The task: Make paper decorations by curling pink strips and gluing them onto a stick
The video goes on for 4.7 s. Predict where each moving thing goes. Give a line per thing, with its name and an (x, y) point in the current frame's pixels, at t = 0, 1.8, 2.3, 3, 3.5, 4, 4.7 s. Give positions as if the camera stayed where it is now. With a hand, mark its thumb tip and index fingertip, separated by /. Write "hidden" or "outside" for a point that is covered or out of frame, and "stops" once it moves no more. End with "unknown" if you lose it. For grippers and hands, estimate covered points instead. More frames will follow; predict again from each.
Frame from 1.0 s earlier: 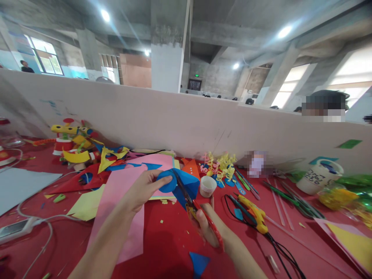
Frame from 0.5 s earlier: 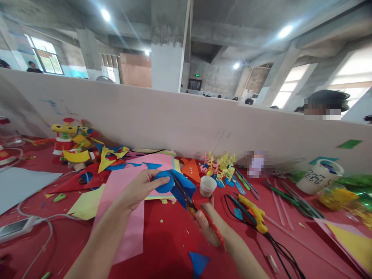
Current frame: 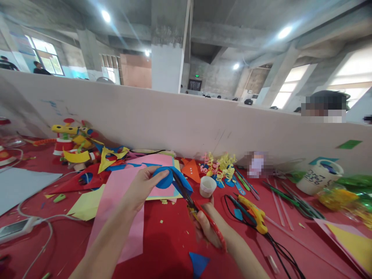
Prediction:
scissors with red and yellow handles: (193, 207) hidden (200, 197) (262, 182) (257, 182) (231, 183) (221, 184)
large blue paper piece: (181, 182) (183, 192) (168, 215) (168, 215) (168, 215) (175, 222) (198, 193)
blue paper circle: (163, 177) (164, 184) (166, 188) (222, 219) (232, 224) stops
left hand: (171, 172)/(171, 176) (173, 179)/(173, 182) (171, 184)/(172, 184) (214, 216)/(216, 210) (201, 194)/(203, 191) (183, 200)/(181, 202) (186, 179)/(181, 180)

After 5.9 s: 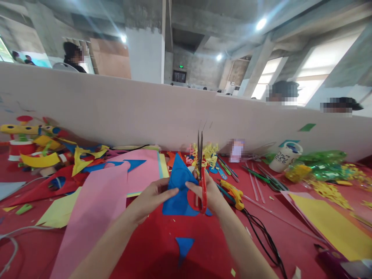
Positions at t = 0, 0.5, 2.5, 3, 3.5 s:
scissors with red and yellow handles: (201, 172) (185, 179) hidden hidden (184, 185)
large blue paper piece: (180, 190) (156, 167) (163, 174) (160, 174) (158, 174)
left hand: (181, 191)/(184, 186) (157, 167)/(156, 173) (161, 173)/(165, 177) (160, 171)/(163, 175) (159, 171)/(160, 177)
right hand: (184, 182)/(194, 180) (184, 186)/(187, 197) unknown

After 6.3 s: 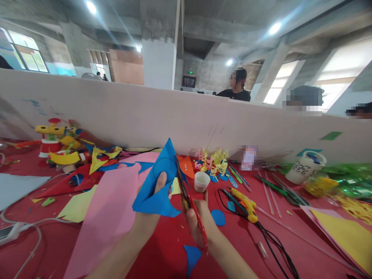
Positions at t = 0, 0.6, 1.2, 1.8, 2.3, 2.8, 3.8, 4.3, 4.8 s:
large blue paper piece: hidden (152, 178) (147, 173) (144, 179) (145, 179) (144, 178) (144, 170) (146, 173) (146, 174)
right hand: (187, 209)/(190, 221) (184, 205)/(195, 216) (183, 205)/(194, 218) (182, 210)/(181, 231) (186, 212)/(185, 225) (187, 213)/(190, 227) (183, 209)/(186, 226) (187, 211)/(184, 229) (186, 211)/(187, 226)

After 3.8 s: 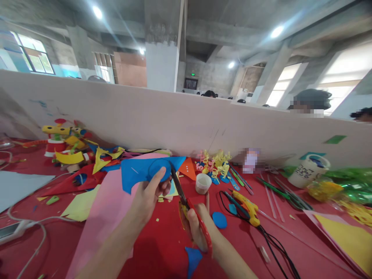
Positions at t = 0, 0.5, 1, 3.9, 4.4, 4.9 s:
large blue paper piece: (148, 170) (149, 173) (150, 174) (148, 164) (148, 160) (155, 160)
left hand: (165, 169)/(161, 184) (172, 172)/(163, 194) (175, 173)/(164, 196) (164, 173)/(152, 189) (163, 171)/(157, 180) (164, 170)/(159, 179)

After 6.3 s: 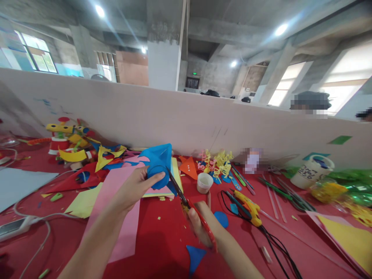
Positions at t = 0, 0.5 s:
left hand: (165, 174)/(154, 185) (165, 169)/(162, 174)

